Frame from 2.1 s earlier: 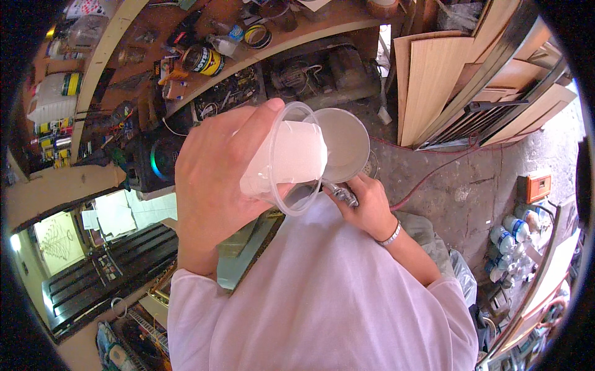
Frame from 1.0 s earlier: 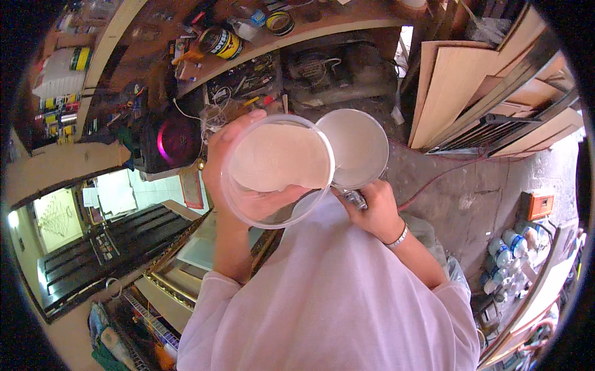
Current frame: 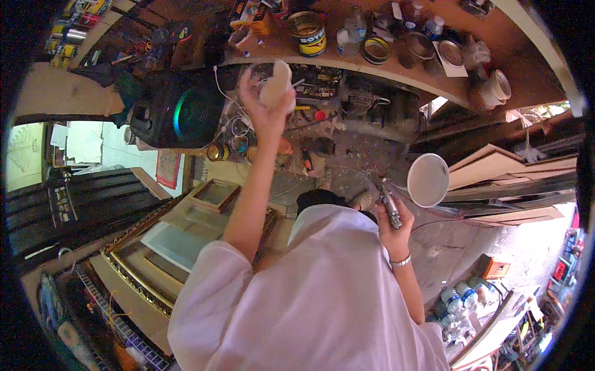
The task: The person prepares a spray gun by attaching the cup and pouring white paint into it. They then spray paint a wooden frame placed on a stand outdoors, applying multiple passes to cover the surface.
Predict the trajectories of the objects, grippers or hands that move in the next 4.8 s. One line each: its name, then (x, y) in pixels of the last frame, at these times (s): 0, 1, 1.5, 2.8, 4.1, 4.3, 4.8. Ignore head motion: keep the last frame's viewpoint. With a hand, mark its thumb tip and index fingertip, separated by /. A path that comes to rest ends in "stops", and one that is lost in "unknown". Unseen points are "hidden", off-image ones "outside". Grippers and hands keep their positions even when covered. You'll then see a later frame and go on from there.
clear plastic cup: (277, 89) (276, 36) (276, 36) hidden hidden hidden hidden
metal spray gun: (392, 197) (406, 191) (395, 174) (461, 224) (534, 287) (542, 300) (539, 312)
round metal lid: hidden hidden hidden (482, 245) (541, 291) (548, 311) hidden
red air hose: (430, 223) hidden hidden (457, 253) (481, 285) (483, 287) (493, 277)
left hand: (295, 91)/(247, 72) (293, 111)/(285, 102) (242, 158)/(233, 148) (462, 264)/(489, 229) (494, 299)/(499, 292) (482, 287)/(482, 286) (503, 241)/(501, 239)
right hand: (377, 207)/(385, 194) (386, 208)/(399, 197) (382, 190)/(385, 184) (418, 239)/(426, 234) (530, 289)/(531, 290) (540, 299)/(539, 299) (535, 310)/(535, 310)

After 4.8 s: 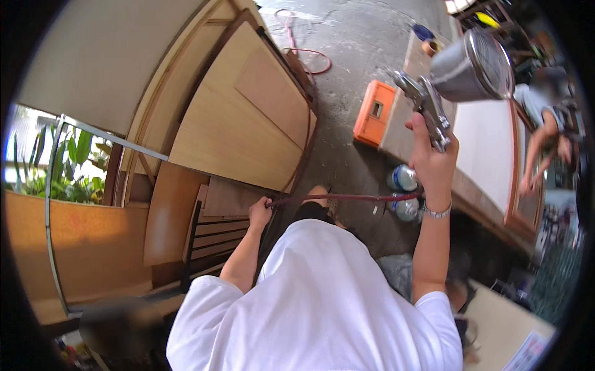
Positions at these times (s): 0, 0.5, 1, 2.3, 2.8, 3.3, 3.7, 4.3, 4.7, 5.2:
metal spray gun: (431, 98) (414, 14) outside outside outside outside (123, 16) (105, 56) (106, 63) (103, 66)
round metal lid: (490, 63) outside outside outside outside outside (117, 13) (98, 56) (100, 63) (97, 66)
red air hose: (342, 197) (358, 107) (362, 73) outside outside outside (144, 23) (117, 57) (118, 61) (115, 66)
left hand: (270, 202)/(269, 203) (298, 127)/(297, 125) (304, 100)/(300, 104) outside/(278, 3) outside (179, 7)/(183, 9) (145, 30)/(148, 31) (116, 59)/(118, 59) (111, 69)/(113, 68) (109, 71)/(111, 70)
right hand: (411, 133)/(416, 125) (404, 21)/(405, 26) outside outside outside outside (126, 15)/(127, 16) (106, 57)/(109, 55) (107, 62)/(109, 61) (104, 66)/(107, 65)

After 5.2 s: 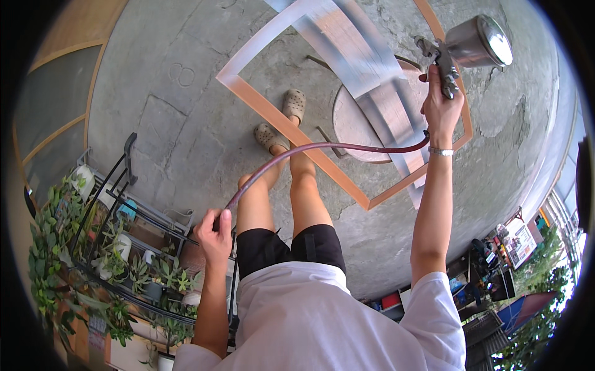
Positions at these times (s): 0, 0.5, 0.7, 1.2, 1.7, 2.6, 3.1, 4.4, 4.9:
metal spray gun: (446, 61) (318, 111) (191, 116) (153, 153) (183, 100) (269, 104) (328, 32) (194, 147) (197, 146)
round metal lid: (495, 41) (461, 53) (298, 44) (171, 95) hidden (287, 37) outside (204, 102) (214, 104)
red air hose: (321, 145) (241, 207) (253, 202) (274, 193) (287, 188) (258, 191) (260, 165) (205, 212) hidden
left hand: (225, 212)/(223, 220) (213, 195)/(203, 181) (210, 237)/(174, 221) (157, 225)/(142, 218) (266, 185)/(278, 192) (186, 206)/(191, 216) (194, 204)/(200, 216) (188, 202)/(183, 192) (193, 205)/(188, 197)
right hand: (430, 67)/(425, 77) (285, 153)/(295, 127) (205, 195)/(204, 163) (173, 208)/(161, 187) (178, 146)/(188, 132) (259, 129)/(272, 126) (313, 50)/(325, 52) (198, 194)/(197, 177) (204, 197)/(200, 182)

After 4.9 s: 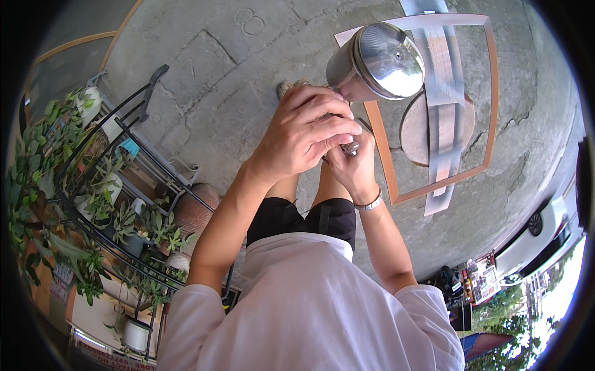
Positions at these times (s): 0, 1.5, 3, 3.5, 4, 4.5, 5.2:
metal spray gun: (344, 85) (391, 85) (507, 71) (527, 76) (484, 93) (459, 101) (443, 84)
round metal lid: (390, 61) (430, 46) (534, 66) (554, 85) (518, 94) (510, 108) (494, 96)
red air hose: hidden (312, 160) (426, 134) (433, 109) (376, 147) (435, 160) (399, 166)
left hand: (352, 138)/(358, 127) (228, 152)/(225, 166) (346, 106)/(329, 122) (356, 108)/(343, 128) (292, 113)/(278, 130) (466, 132)/(481, 117) (438, 141)/(456, 137)
right hand: (324, 138)/(327, 121) (382, 97)/(386, 99) (501, 73)/(494, 79) (517, 71)/(509, 77) (477, 100)/(473, 102) (444, 119)/(447, 112) (404, 133)/(413, 115)

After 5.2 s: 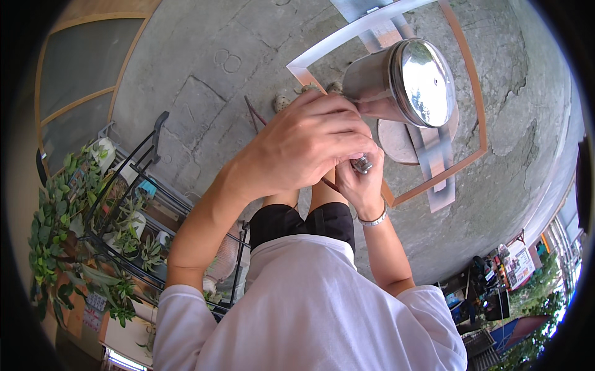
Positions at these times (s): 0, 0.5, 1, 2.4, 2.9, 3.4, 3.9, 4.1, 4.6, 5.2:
metal spray gun: (363, 93) (359, 98) (439, 98) (386, 120) (423, 66) (359, 116) (419, 60) (443, 45) (492, 35) (454, 49)
round metal lid: (426, 83) (424, 85) (525, 97) (427, 75) (466, 44) (394, 86) (451, 34) (473, 28) (525, 38) (486, 26)
red air hose: (329, 184) (324, 187) (284, 136) (323, 195) (328, 156) (299, 187) (342, 148) (368, 133) (402, 103) (372, 147)
left hand: (347, 157)/(365, 148) (350, 158)/(360, 146) (376, 156)/(385, 163) (260, 167)/(250, 177) (260, 161)/(251, 172) (236, 164)/(224, 178) (263, 151)/(251, 165) (286, 145)/(269, 160) (320, 137)/(306, 150) (269, 129)/(258, 148)
right hand: (331, 153)/(335, 134) (326, 152)/(330, 135) (440, 119)/(402, 96) (375, 135)/(380, 136) (407, 75)/(411, 78) (350, 129)/(353, 130) (407, 66)/(409, 72) (431, 50)/(432, 57) (475, 31)/(470, 40) (449, 54)/(447, 63)

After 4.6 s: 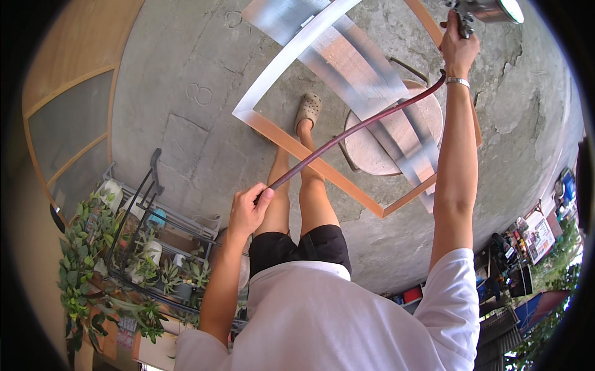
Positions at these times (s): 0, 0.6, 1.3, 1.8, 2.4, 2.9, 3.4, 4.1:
metal spray gun: (466, 13) (411, 48) (449, 1) (361, 66) (285, 143) (264, 140) (389, 12) (434, 18)
round metal lid: (511, 9) (451, 5) outside (400, 18) (299, 95) (262, 84) outside outside
red air hose: (358, 127) (332, 179) (343, 138) (288, 190) (251, 224) (253, 227) (308, 165) (320, 148)
left hand: (268, 189)/(261, 199) (222, 188)/(219, 203) (236, 187)/(229, 202) (197, 212)/(194, 224) (183, 227)/(183, 235) (183, 225)/(184, 234) (214, 209)/(208, 221) (218, 195)/(214, 210)
right hand: (442, 12)/(438, 24) (402, 60)/(405, 69) (432, 7)/(434, 24) (348, 81)/(356, 85) (277, 158)/(289, 158) (260, 158)/(272, 154) (375, 23)/(384, 34) (416, 23)/(418, 34)

